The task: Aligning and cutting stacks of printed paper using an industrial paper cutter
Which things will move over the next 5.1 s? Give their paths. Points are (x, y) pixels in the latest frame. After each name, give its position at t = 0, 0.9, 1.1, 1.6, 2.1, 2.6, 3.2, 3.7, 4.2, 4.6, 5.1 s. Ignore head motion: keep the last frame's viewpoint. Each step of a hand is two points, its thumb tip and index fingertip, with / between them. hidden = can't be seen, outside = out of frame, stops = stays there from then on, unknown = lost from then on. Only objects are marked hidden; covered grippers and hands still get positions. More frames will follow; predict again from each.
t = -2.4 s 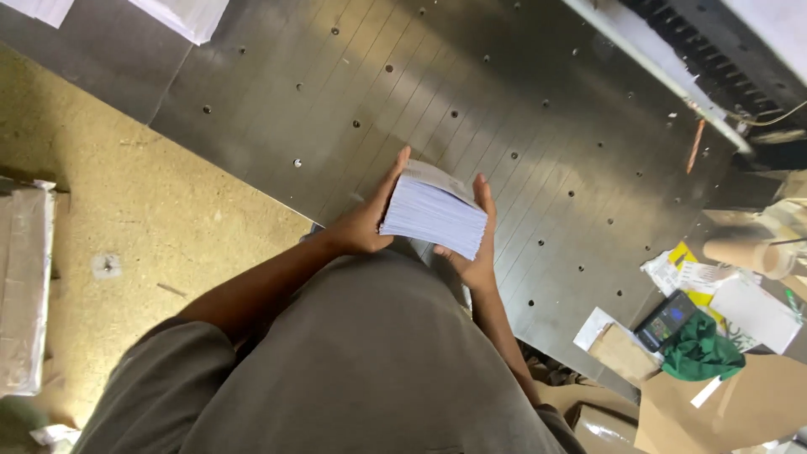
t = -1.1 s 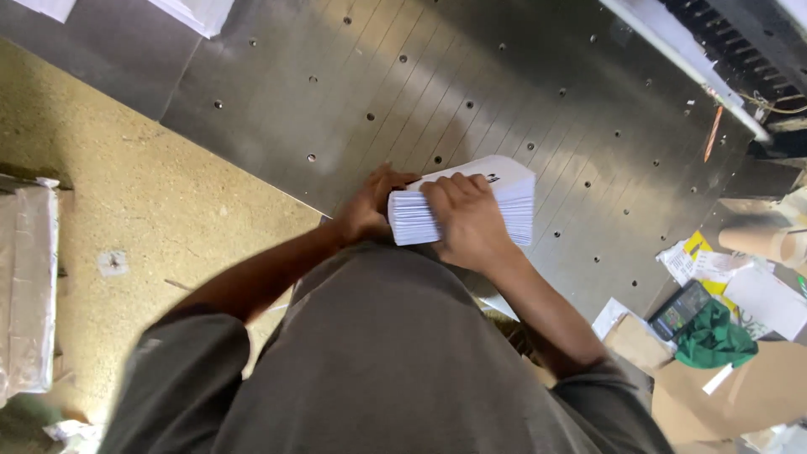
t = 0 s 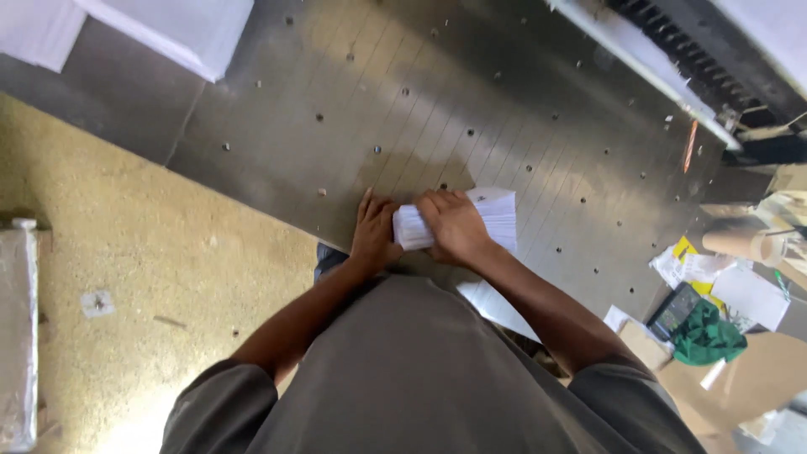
stack of white printed pages: (456, 221) (463, 214) (458, 221) (468, 206) (470, 201) (470, 203) (478, 158) (460, 216) (450, 215) (443, 210) (430, 183)
left hand: (409, 227)/(403, 205) (415, 230)/(405, 208) (414, 237)/(402, 214) (430, 222)/(427, 179) (437, 222)/(426, 148) (441, 225)/(420, 148) (448, 207)/(423, 128) (423, 233)/(424, 163) (405, 236)/(425, 191) (403, 230)/(387, 198) (393, 204)/(373, 178)
right hand: (420, 223)/(417, 206) (432, 229)/(420, 209) (436, 240)/(415, 216) (474, 229)/(500, 184) (464, 226)/(497, 172) (470, 229)/(521, 162) (464, 210)/(506, 166) (453, 232)/(486, 192) (448, 239)/(473, 197) (428, 227)/(405, 205) (400, 190)/(385, 176)

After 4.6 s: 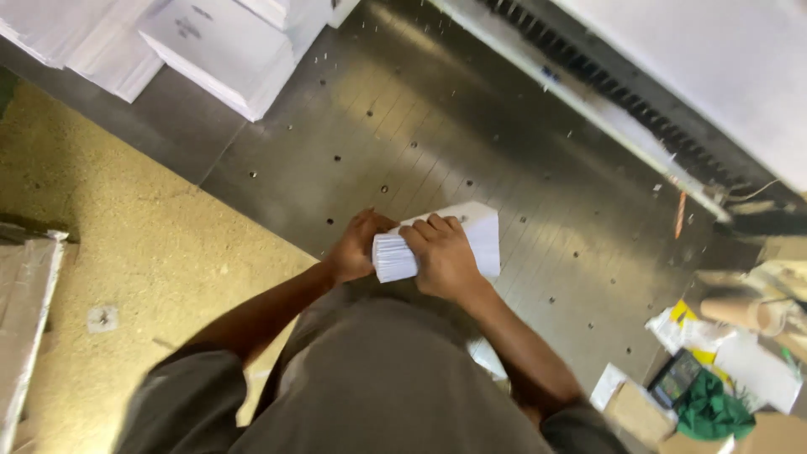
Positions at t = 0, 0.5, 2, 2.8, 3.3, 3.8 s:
stack of white printed pages: (436, 245) (427, 220) (406, 189) (395, 209) (414, 201) (443, 155)
left hand: (400, 261)/(387, 230) (394, 238)/(377, 213) (378, 201)/(383, 149) (373, 237)/(379, 180) (380, 214)/(371, 212) (421, 142)/(394, 138)
right hand: (421, 257)/(401, 234) (399, 222)/(387, 208) (406, 204)/(403, 174) (399, 202)/(398, 185) (418, 188)/(432, 183) (455, 166)/(463, 178)

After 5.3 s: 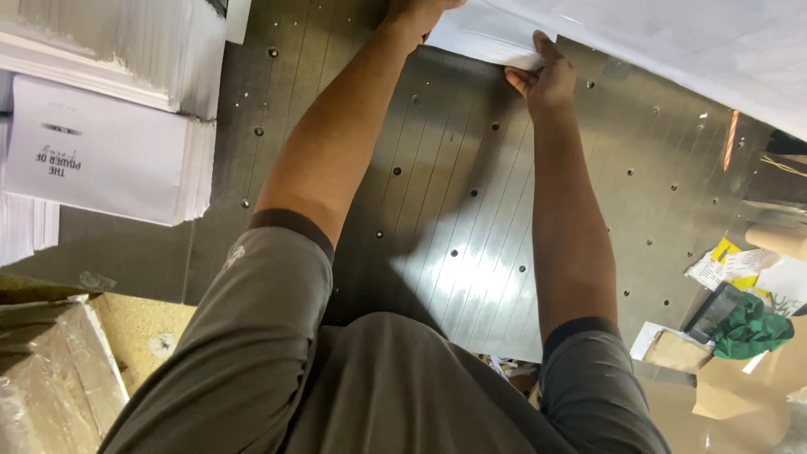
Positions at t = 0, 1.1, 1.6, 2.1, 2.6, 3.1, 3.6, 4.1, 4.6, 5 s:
stack of white printed pages: (485, 32) (487, 46) (481, 47) (461, 156) (451, 286) (485, 311) (488, 317) (486, 301) (490, 301) (459, 244)
left hand: (456, 3)/(430, 20) (465, 18)/(439, 16) (458, 18)/(431, 17) (441, 163)/(413, 151) (454, 267)/(433, 232) (453, 323)/(461, 288) (459, 323)/(455, 288) (447, 299)/(446, 270) (421, 294)/(379, 240) (482, 283)/(448, 266)
right hand: (536, 36)/(536, 46) (531, 62)/(527, 70) (518, 68)/(518, 80) (482, 158)/(487, 159) (464, 283)/(473, 259) (476, 329)/(512, 283) (494, 346)/(520, 310) (474, 322)/(470, 298) (498, 306)/(536, 271) (493, 262)/(479, 252)

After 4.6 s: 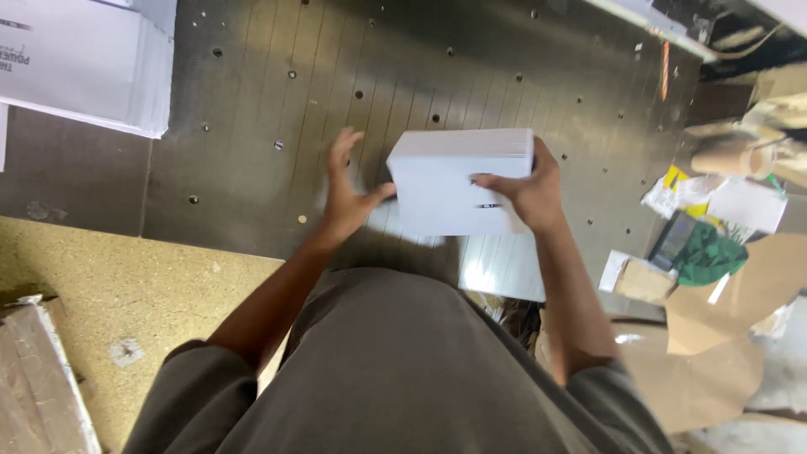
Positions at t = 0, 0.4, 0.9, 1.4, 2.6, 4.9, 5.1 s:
stack of white printed pages: (460, 182) (430, 151) (407, 122) outside outside outside outside
left hand: (396, 191)/(353, 141) (454, 190)/(422, 188) (393, 155)/(357, 135) outside outside unknown
right hand: (467, 180)/(500, 150) (461, 153)/(449, 155) (418, 149)/(420, 148) outside outside/(453, 15) outside outside

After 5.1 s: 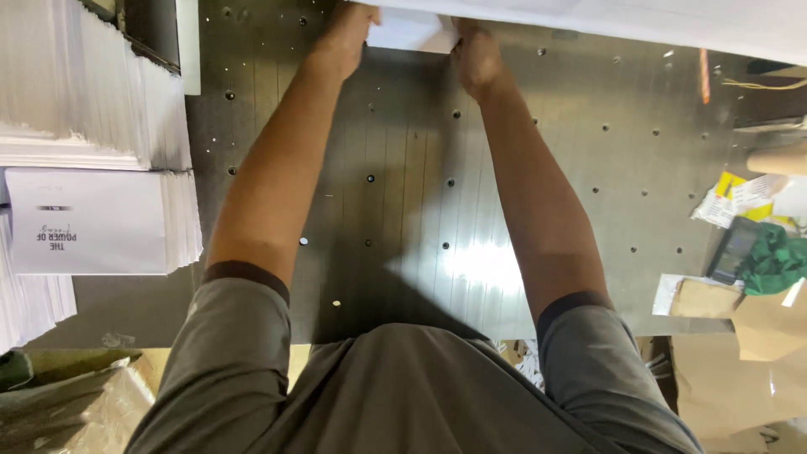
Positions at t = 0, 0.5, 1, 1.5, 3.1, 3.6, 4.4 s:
stack of white printed pages: (411, 30) (427, 26) (427, 26) (427, 26) (427, 26) (427, 26) (296, 232)
left hand: (370, 25)/(346, 18) (300, 330)/(307, 320) (298, 335)/(298, 356) (301, 338)/(302, 359) (268, 302)/(269, 316) (265, 300)/(269, 316) (297, 361)/(309, 370)
right hand: (459, 24)/(449, 19) (589, 298)/(610, 328) (653, 324)/(629, 343) (655, 325)/(631, 342) (445, 155)/(439, 142) (480, 72)/(475, 74) (322, 209)/(320, 200)

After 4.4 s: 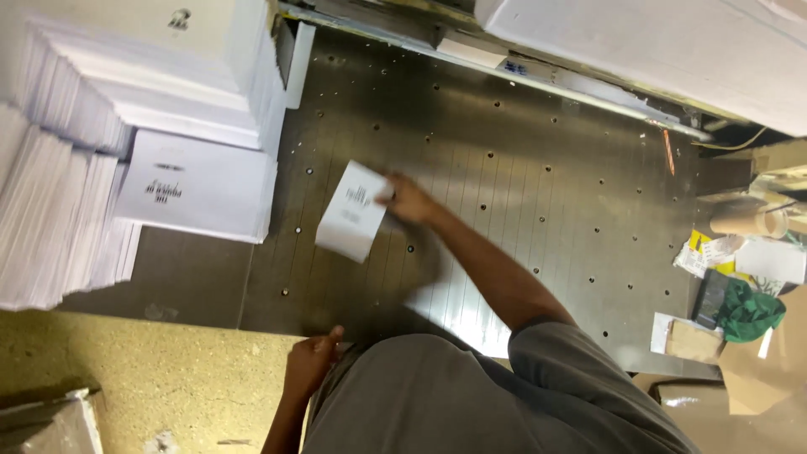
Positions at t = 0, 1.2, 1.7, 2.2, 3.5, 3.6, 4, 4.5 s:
stack of white printed pages: (354, 211) (426, 328) (421, 313) (419, 306) (279, 446) outside outside outside
left hand: (338, 327)/(341, 347) (398, 348)/(389, 318) (409, 331)/(371, 304) (403, 320)/(373, 305) (285, 450)/(242, 404) outside/(210, 448) outside outside
right hand: (375, 199)/(373, 193) (441, 316)/(430, 294) (439, 312)/(423, 266) (437, 297)/(426, 251) outside/(265, 413) outside/(212, 447) outside outside

